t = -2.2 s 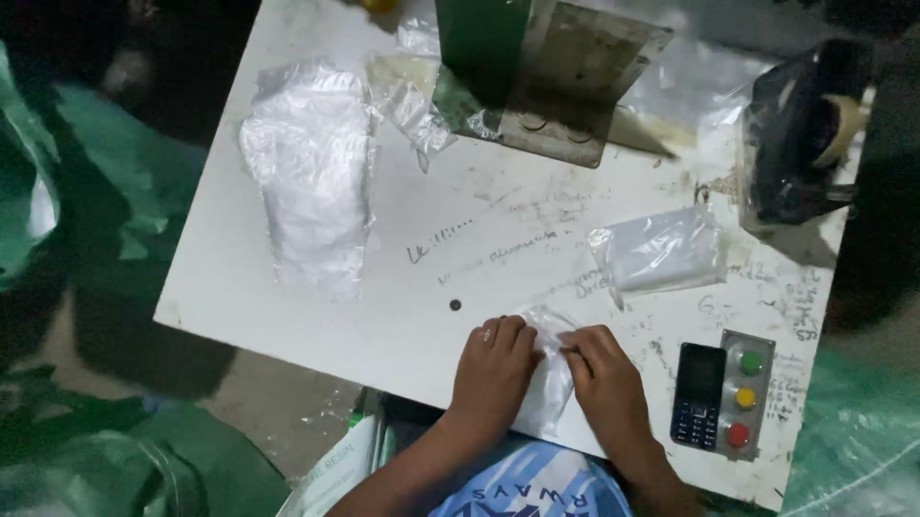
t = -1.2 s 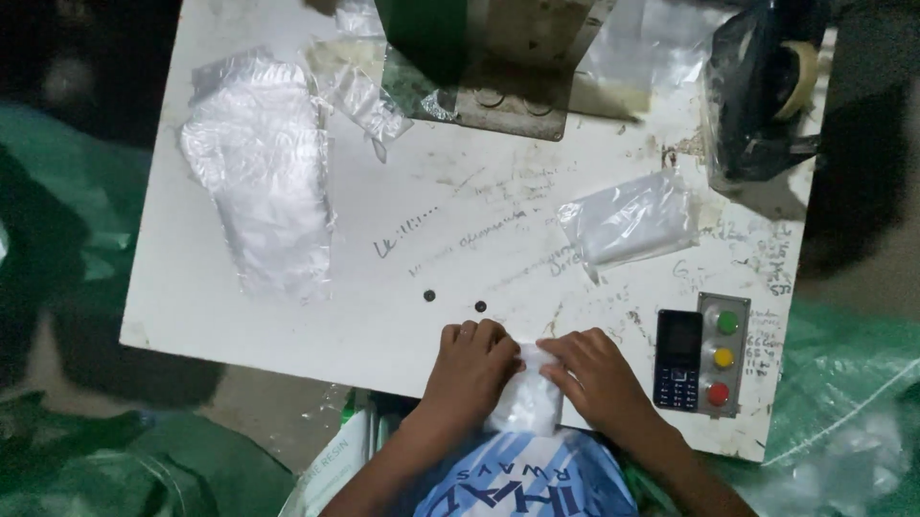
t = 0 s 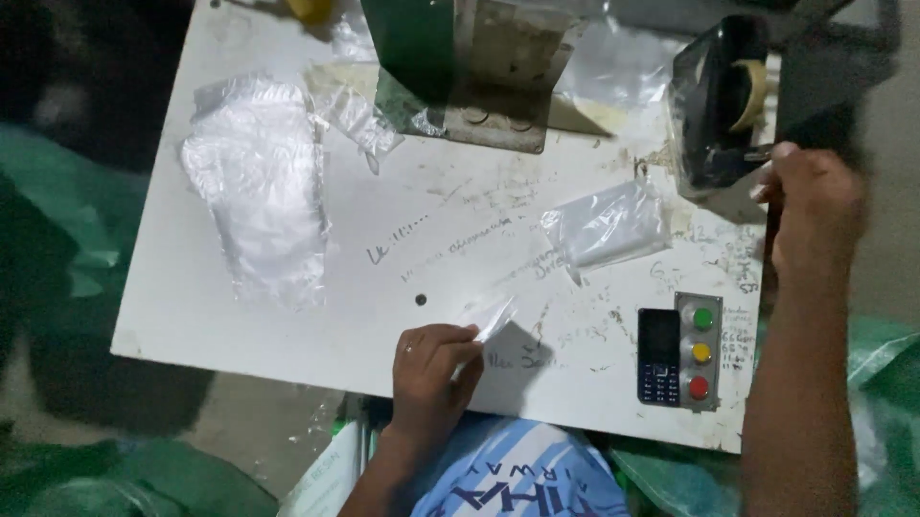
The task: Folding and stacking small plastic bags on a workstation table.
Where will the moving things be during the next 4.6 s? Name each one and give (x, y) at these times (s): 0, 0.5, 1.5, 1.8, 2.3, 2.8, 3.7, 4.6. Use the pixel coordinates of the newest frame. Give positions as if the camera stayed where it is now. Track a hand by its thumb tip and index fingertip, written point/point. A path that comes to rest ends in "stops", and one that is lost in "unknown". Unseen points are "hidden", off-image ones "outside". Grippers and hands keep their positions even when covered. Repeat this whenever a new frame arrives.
small packet of folded plastic bags: (489, 323) (530, 322) hidden hidden hidden hidden hidden hidden
small packet of folded plastic bags: (607, 224) (607, 224) (607, 224) (552, 259) (533, 314) (522, 383) (515, 380) (526, 322)
left hand: (484, 354)/(473, 353) (545, 358)/(543, 359) (536, 327)/(537, 328) (528, 327)/(532, 306) (519, 297)/(530, 269) (525, 356)/(519, 338) (507, 341)/(499, 341) (557, 355)/(555, 356)
right hand: (769, 156)/(764, 177) (587, 334)/(590, 361) (714, 277)/(731, 266) (591, 257)/(591, 268) (551, 307)/(551, 283) (539, 366)/(543, 326) (646, 261)/(644, 247) (571, 335)/(578, 360)

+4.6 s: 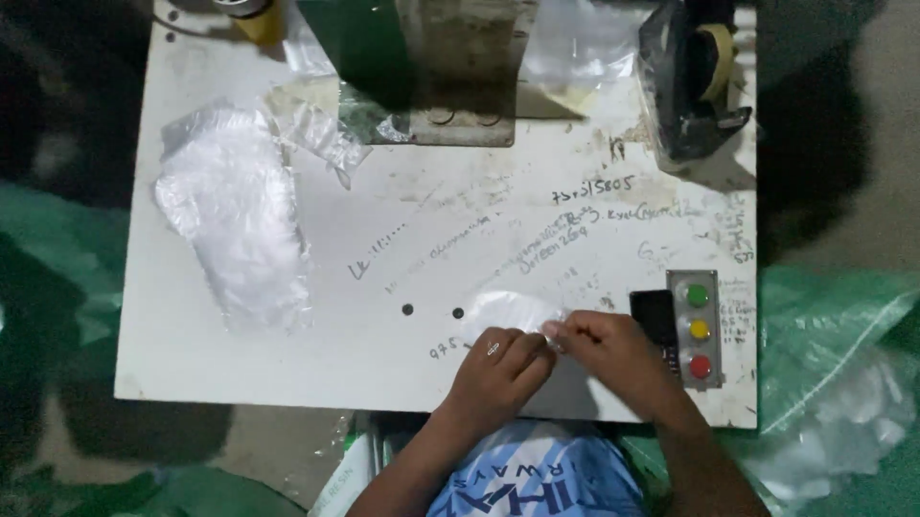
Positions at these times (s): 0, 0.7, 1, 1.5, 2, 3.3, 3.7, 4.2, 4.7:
bundle of clear plastic bags: (579, 43) (579, 43) (579, 43) (553, 22) (611, 216) (553, 307) (527, 400) (525, 396) (586, 349)
bundle of clear plastic bags: hidden hidden outside (321, 3) (251, 32) (420, 250) stops
left hand: (544, 350)/(541, 351) (488, 261)/(492, 264) (325, 94)/(325, 96) (315, 36)/(289, 39) (258, 72)/(220, 46) (520, 367)/(515, 350) (512, 420)/(477, 451) (499, 382)/(492, 340) (426, 314)/(428, 307)
right hand: (556, 326)/(567, 351) (792, 345)/(799, 337) (607, 126)/(635, 117) (548, 45)/(561, 28) (622, 243)/(637, 247) (576, 358)/(579, 313) (564, 380)/(553, 370) (551, 393)/(534, 372) (639, 341)/(617, 323)

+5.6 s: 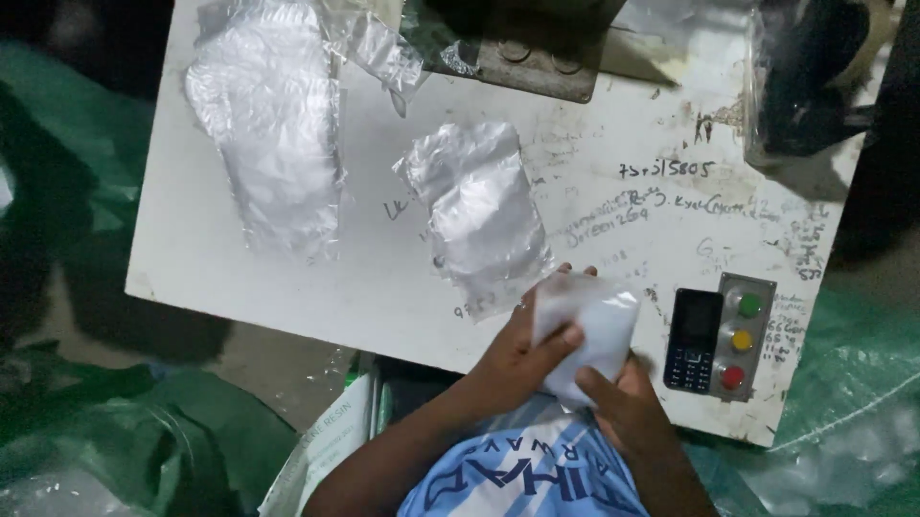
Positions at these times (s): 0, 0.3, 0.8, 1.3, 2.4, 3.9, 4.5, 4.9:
bundle of clear plastic bags: (585, 333) (635, 319) (595, 299) (527, 322) (585, 343) (637, 320) (615, 296) (615, 296)
bundle of clear plastic bags: (474, 213) (474, 213) (474, 213) (474, 213) (474, 213) (456, 264) (510, 370) (517, 377)
single clear plastic bag: hidden hidden (317, 166) (483, 289) (538, 302) hidden hidden hidden
left hand: (568, 327)/(580, 310) (389, 254)/(388, 254) (289, 172)/(293, 196) (483, 308)/(481, 300) (635, 372)/(622, 353) (497, 313)/(439, 248) (510, 394)/(513, 397) (515, 423)/(499, 345)
right hand: (586, 364)/(582, 309) (610, 346)/(611, 314) (583, 318)/(589, 304) (533, 331)/(535, 294) (589, 349)/(568, 350) (529, 309)/(524, 287) (619, 338)/(603, 331) (558, 386)/(525, 384)

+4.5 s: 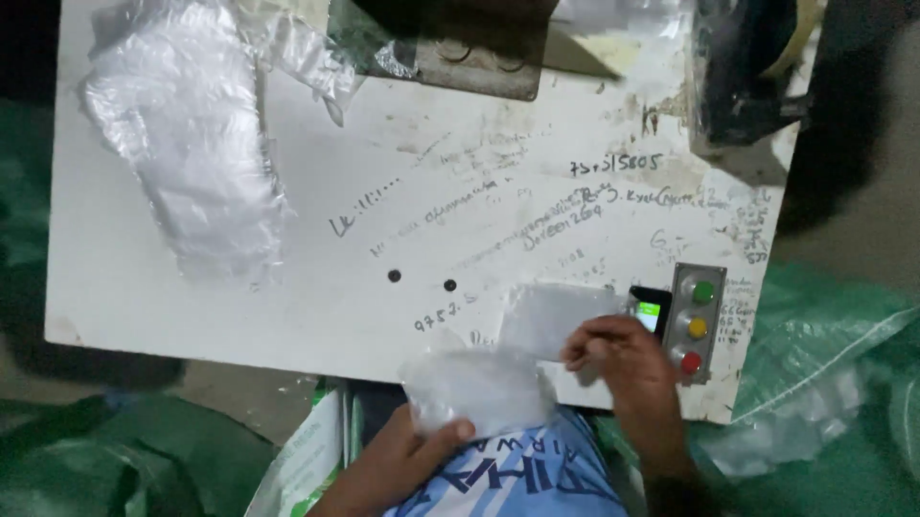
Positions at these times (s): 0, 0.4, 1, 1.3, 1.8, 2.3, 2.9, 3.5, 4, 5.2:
bundle of clear plastic bags: (477, 391) (485, 397) (485, 360) (485, 349) (553, 366) (577, 330) (577, 303) (610, 379) (632, 376) (512, 357)
single clear plastic bag: hidden hidden hidden hidden hidden (234, 209) (248, 231) (269, 244) (339, 263) (456, 342)
left hand: (477, 419)/(482, 416) (484, 449)/(465, 366) (488, 352)/(496, 343) (489, 331)/(491, 332) (547, 374)/(550, 311) (227, 222)/(216, 228) (262, 282)/(240, 269) (228, 263)/(231, 268) (335, 261)/(327, 279) (431, 303)/(430, 308)
right hand: (584, 353)/(568, 344) (526, 402)/(494, 400) (527, 397)/(525, 364) (619, 388)/(656, 365) (566, 398)/(584, 350) (535, 326)/(574, 320) (553, 332)/(567, 303) (615, 400)/(615, 360) (634, 402)/(640, 353) (477, 347)/(506, 327)

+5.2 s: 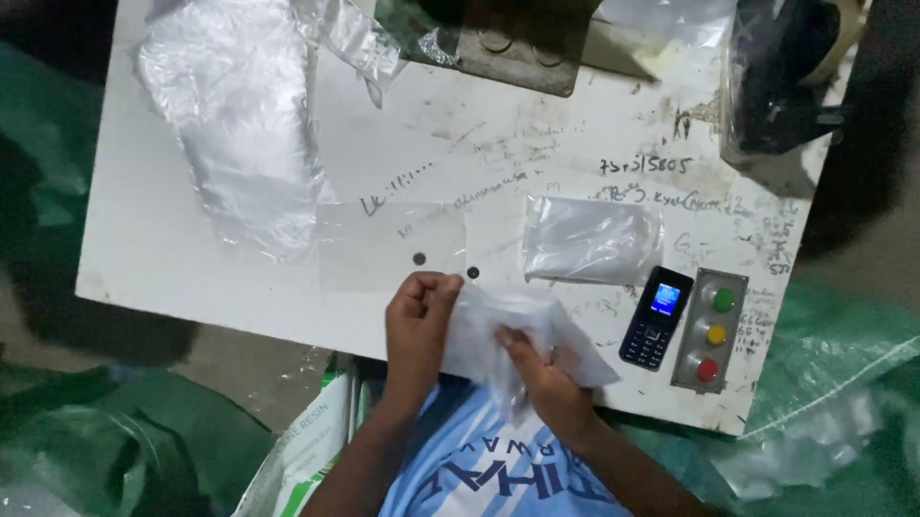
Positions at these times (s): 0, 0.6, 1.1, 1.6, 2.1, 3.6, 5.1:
bundle of clear plastic bags: (529, 342) (486, 303) (508, 284) (492, 299) (503, 347) (499, 315) hidden
single clear plastic bag: (474, 323) (447, 285) hidden hidden hidden hidden hidden
black keypad mobile phone: (655, 317) (655, 317) (655, 317) (655, 317) (655, 317) (655, 317) (663, 291)
left hand: (453, 283)/(451, 288) (491, 296)/(487, 296) (512, 327)/(504, 284) (477, 281)/(478, 257) (503, 331)/(500, 303) (507, 331)/(499, 351) (564, 237)/(571, 222)
right hand: (496, 328)/(524, 313) (503, 328)/(498, 302) (526, 303)/(533, 294) (490, 376)/(479, 337) (519, 342)/(528, 296) unknown

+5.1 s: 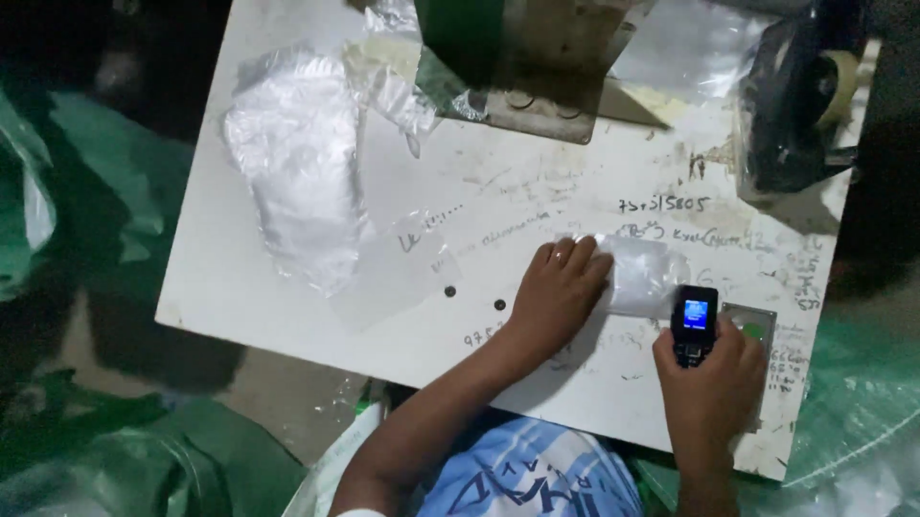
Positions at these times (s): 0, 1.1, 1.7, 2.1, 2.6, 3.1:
bundle of clear plastic bags: (630, 276) (593, 273) (566, 373) (553, 386) (559, 399) (523, 289)
black keypad mobile phone: (694, 326) (686, 372) stops
left hand: (595, 275)/(601, 261) (588, 263)/(584, 238) (560, 346)/(560, 336) (549, 347)/(537, 343) (552, 364)/(540, 363) (532, 323)/(518, 333)
right hand: (666, 332)/(717, 320) (534, 382)/(559, 333) (571, 379)/(596, 320) (580, 362)/(577, 352) (634, 321)/(625, 306) (863, 167)/(863, 205)

